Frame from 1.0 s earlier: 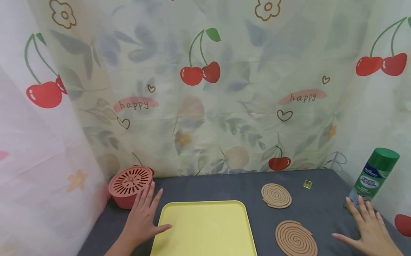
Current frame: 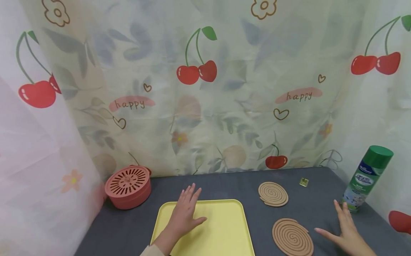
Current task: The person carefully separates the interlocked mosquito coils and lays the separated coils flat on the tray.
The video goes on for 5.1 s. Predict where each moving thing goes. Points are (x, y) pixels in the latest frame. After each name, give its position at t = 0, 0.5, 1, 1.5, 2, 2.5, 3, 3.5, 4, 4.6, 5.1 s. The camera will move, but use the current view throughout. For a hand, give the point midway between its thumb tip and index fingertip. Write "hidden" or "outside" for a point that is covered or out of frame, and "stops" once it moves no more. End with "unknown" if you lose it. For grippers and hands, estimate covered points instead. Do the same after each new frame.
left hand: (203, 200) (217, 197) (234, 200) (250, 205) (268, 216) (280, 223) (287, 234) (288, 237) (290, 241) (292, 239) (287, 234)
right hand: (322, 208) (317, 211) (310, 213) (307, 214) (306, 217) (302, 220) (298, 223) (293, 223) (293, 221) (293, 220) (297, 218)

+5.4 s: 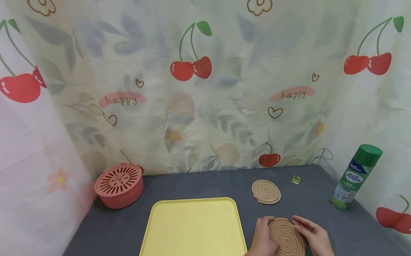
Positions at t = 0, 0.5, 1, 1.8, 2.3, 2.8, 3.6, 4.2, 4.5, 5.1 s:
tan spiral mosquito coil: (286, 238) (282, 237) (271, 234) (243, 233) (224, 231) (212, 228) stops
tan spiral mosquito coil: (286, 238) (282, 237) (271, 234) (243, 233) (224, 231) (212, 228) stops
left hand: (276, 228) (271, 222) (259, 218) (229, 222) (212, 221) (198, 218) stops
right hand: (288, 216) (284, 220) (275, 220) (249, 213) (232, 211) (220, 207) (222, 208) stops

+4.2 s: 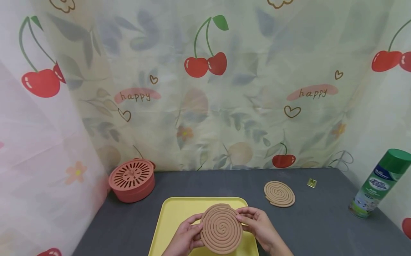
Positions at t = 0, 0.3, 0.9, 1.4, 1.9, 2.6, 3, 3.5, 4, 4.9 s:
tan spiral mosquito coil: (221, 228) (221, 229) (222, 228) (222, 230) (222, 230) (222, 231) (221, 230) (219, 227) (212, 224) (186, 213)
tan spiral mosquito coil: (221, 228) (221, 229) (223, 230) (223, 231) (223, 231) (224, 231) (223, 230) (224, 226) (228, 222) (230, 223)
left hand: (206, 215) (206, 215) (207, 216) (208, 217) (209, 217) (210, 218) (208, 217) (205, 216) (200, 212) (176, 204)

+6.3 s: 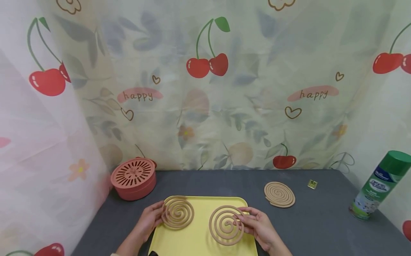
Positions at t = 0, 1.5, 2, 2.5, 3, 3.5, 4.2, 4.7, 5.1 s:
tan spiral mosquito coil: (227, 225) (220, 231) (217, 233) (211, 237) (202, 240) (197, 244) (194, 246) stops
right hand: (236, 210) (229, 214) (225, 216) (220, 219) (211, 223) (207, 225) (205, 228) stops

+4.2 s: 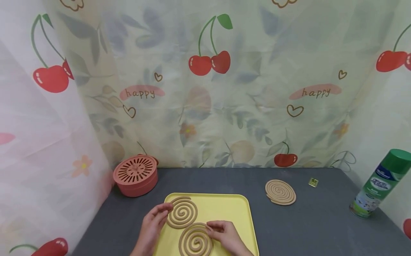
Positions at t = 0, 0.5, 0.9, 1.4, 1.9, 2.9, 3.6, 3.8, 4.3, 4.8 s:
left hand: (171, 203) (170, 203) (170, 203) (171, 204) (174, 205) (204, 190) (230, 178) (233, 178) (246, 178) (261, 184)
right hand: (207, 225) (205, 223) (206, 225) (202, 228) (205, 225) (246, 201) (270, 182) (274, 181) (282, 181) (278, 181)

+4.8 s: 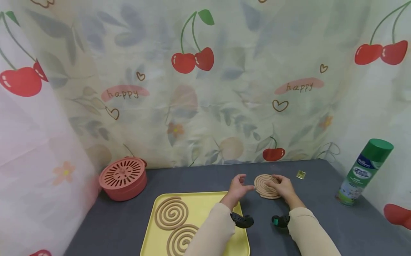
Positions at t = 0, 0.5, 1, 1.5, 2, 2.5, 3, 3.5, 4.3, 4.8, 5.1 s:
interlocked double mosquito coil: (268, 186) (266, 189) (265, 190) (265, 191) (262, 195) (258, 194) (242, 195) (231, 208) (218, 226) (217, 228) (218, 229)
left hand: (250, 180) (254, 185) (257, 186) (254, 186) (248, 189) (245, 186) (230, 184) (218, 195) (205, 215) (204, 219) (204, 219)
right hand: (267, 176) (265, 178) (265, 178) (266, 178) (265, 182) (265, 181) (253, 187) (242, 197) (230, 209) (230, 213) (232, 212)

